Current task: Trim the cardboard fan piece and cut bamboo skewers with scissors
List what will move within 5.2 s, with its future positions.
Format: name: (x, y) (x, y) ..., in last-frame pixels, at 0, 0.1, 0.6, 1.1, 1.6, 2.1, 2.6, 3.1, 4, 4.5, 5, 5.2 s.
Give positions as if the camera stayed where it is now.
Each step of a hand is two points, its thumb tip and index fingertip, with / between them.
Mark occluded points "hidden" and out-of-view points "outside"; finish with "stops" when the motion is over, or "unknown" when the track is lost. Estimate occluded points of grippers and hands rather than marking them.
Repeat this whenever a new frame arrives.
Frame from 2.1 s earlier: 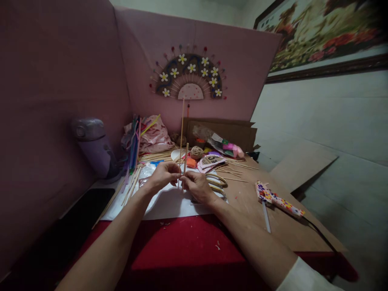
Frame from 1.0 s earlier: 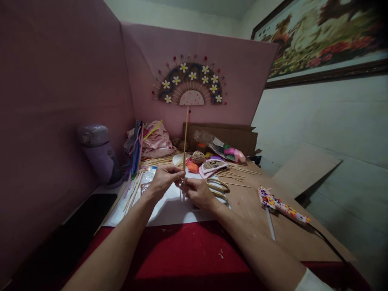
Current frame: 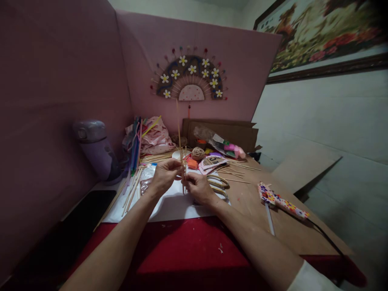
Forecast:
short thick bamboo stick: (186, 168) (186, 168) (192, 152) (129, 194) hidden hidden hidden hidden hidden hidden hidden hidden
right hand: (184, 181)/(182, 185) (184, 182)/(183, 186) (189, 170)/(187, 158) (116, 176)/(126, 183) (174, 153)/(174, 162) (180, 187)/(180, 188) (183, 188)/(180, 191) (185, 190)/(180, 190) (182, 188)/(180, 190) stops

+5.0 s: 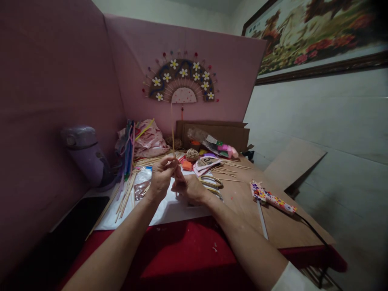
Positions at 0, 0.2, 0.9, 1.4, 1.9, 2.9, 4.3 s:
bamboo skewer: (174, 152) (174, 151) (176, 153) (175, 152) (169, 154) (176, 163) (179, 167)
gold-handled scissors: (207, 184) (207, 184) (207, 184) (199, 186) (196, 183) (201, 170) (196, 169)
left hand: (180, 161)/(179, 164) (180, 160)/(179, 164) (181, 160)/(181, 164) (179, 161)/(179, 166) (176, 160)/(175, 164) (178, 162)/(179, 169) (181, 168)/(182, 174)
right hand: (174, 190)/(174, 192) (174, 190)/(176, 192) (174, 188)/(177, 192) (192, 183)/(193, 185) (204, 189)/(198, 180) (203, 187)/(204, 179) (196, 184)/(199, 182)

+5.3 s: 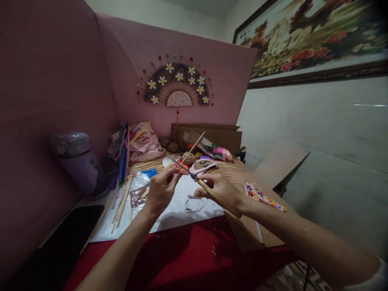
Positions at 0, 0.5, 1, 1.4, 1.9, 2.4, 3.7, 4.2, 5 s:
bamboo skewer: (177, 169) (177, 170) (176, 173) (176, 170) (177, 171) (176, 175) (166, 165) (162, 162) (173, 160)
gold-handled scissors: (201, 184) (200, 185) (201, 186) (199, 185) (201, 186) (201, 187) (197, 188) (191, 182) (195, 183)
left hand: (180, 174)/(180, 178) (178, 172)/(175, 180) (181, 174)/(175, 180) (179, 172)/(176, 179) (181, 171)/(179, 177) (182, 173)/(178, 179) (171, 166)/(170, 170) (166, 163)/(168, 167) (178, 170)/(180, 167)
right hand: (192, 194)/(200, 193) (191, 197)/(196, 194) (193, 200)/(202, 196) (191, 200)/(199, 195) (193, 197)/(205, 196) (193, 199)/(205, 196) (198, 191)/(199, 189) (193, 184)/(190, 181) (171, 190)/(174, 194)

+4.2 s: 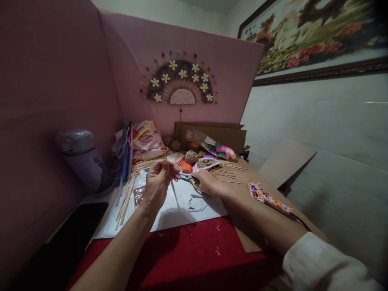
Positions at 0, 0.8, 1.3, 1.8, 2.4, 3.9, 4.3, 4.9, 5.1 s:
bamboo skewer: (166, 160) (177, 159) (176, 157) (179, 158) (176, 163) hidden (176, 185) (178, 176) (180, 174)
gold-handled scissors: (194, 181) (204, 182) stops
left hand: (170, 162)/(172, 166) (182, 169)/(184, 165) (181, 167)/(180, 174) (184, 166)/(182, 173) (182, 164)/(179, 173) (183, 168)/(183, 170) (181, 167)/(182, 171) (182, 173)/(182, 174) (184, 175)/(183, 178)
right hand: (197, 183)/(193, 180) (174, 189)/(177, 192) (186, 170)/(185, 171) (177, 150)/(183, 160) (176, 151)/(181, 159) (97, 199)/(105, 207) (166, 159)/(168, 169) (178, 182)/(178, 189) (180, 181)/(180, 189)

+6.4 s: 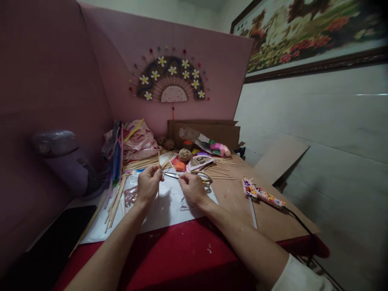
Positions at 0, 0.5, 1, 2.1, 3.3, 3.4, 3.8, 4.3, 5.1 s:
bamboo skewer: (159, 173) hidden hidden hidden (151, 214) stops
short thin bamboo skewer piece: (176, 171) (172, 189) (172, 189) (177, 171) (172, 182) stops
bamboo skewer: hidden (162, 170) (161, 171) (168, 151) (169, 152) (168, 152) (168, 152) (168, 153) (175, 152)
right hand: (181, 179)/(177, 182) (180, 192)/(175, 190) (169, 184)/(170, 190) (175, 181)/(174, 184) (173, 190)/(172, 194) (172, 190)/(171, 194) (170, 192)/(172, 195) (171, 193)/(173, 197) (173, 194)/(173, 197)

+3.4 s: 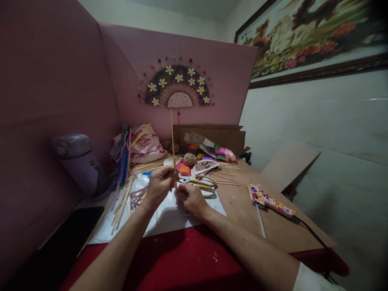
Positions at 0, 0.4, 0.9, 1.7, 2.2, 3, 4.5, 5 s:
left hand: (179, 172)/(179, 177) (179, 171)/(180, 173) (180, 168)/(180, 175) (185, 165)/(184, 173) (185, 167)/(182, 175) (180, 167)/(178, 175) (179, 168)/(177, 175) (175, 168)/(179, 169)

